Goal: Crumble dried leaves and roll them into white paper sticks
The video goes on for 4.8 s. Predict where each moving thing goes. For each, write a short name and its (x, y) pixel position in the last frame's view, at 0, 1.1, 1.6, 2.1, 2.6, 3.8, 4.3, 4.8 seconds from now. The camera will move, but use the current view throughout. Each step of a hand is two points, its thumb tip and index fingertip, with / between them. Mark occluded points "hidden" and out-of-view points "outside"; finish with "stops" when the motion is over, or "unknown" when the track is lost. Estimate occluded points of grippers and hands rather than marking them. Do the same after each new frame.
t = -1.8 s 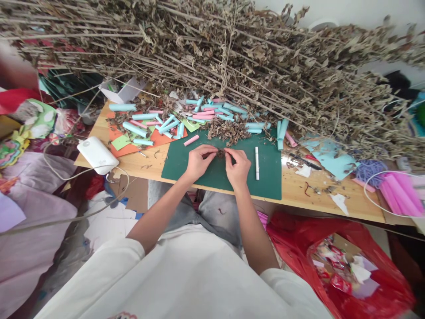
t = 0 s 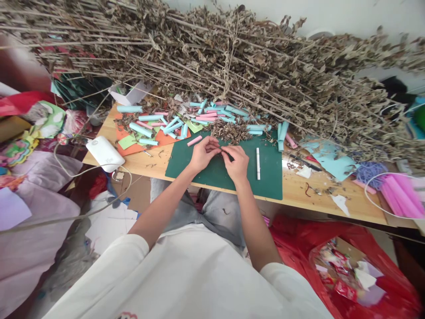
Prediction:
left hand: (221, 151)/(217, 144) (220, 149)/(219, 145) (219, 149)/(220, 150) (218, 147)/(220, 146) (220, 149)/(222, 150) (221, 149)/(222, 150) (219, 147)/(221, 147) (210, 144)/(217, 139)

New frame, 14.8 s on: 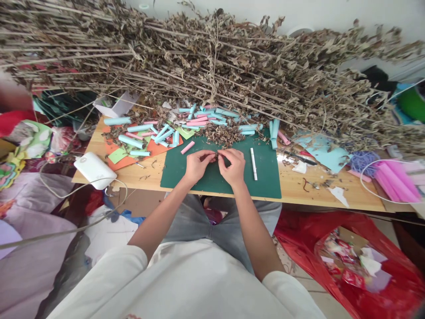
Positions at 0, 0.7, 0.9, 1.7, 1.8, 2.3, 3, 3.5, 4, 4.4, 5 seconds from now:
dried brown leaf piece: hidden hidden hidden hidden hidden hidden hidden hidden (191, 118) (196, 129) (215, 155)
left hand: (214, 155)/(214, 154) (216, 157)/(216, 154) (216, 157)/(216, 155) (215, 155)/(214, 154) (215, 155)/(214, 155) (213, 155)/(214, 157) (199, 138)/(201, 134) (198, 131)/(200, 131) (190, 122)/(191, 120) (193, 125)/(195, 124) (217, 156)/(217, 153)

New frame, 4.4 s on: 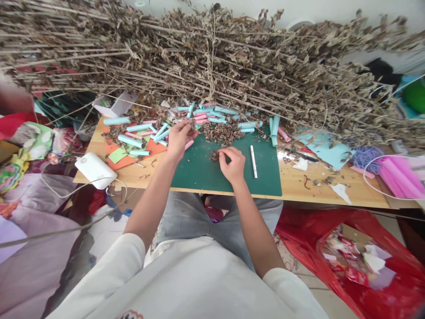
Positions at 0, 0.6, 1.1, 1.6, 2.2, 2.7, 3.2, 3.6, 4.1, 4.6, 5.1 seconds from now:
dried brown leaf piece: (195, 128) (214, 153) stops
left hand: (192, 123)/(193, 122) (216, 154)/(216, 151) (216, 153)/(216, 152) (215, 153)/(214, 153) (214, 155)/(214, 152) (215, 155)/(215, 153) (214, 155)/(216, 153) (213, 152)/(212, 152) (215, 154)/(213, 153) stops

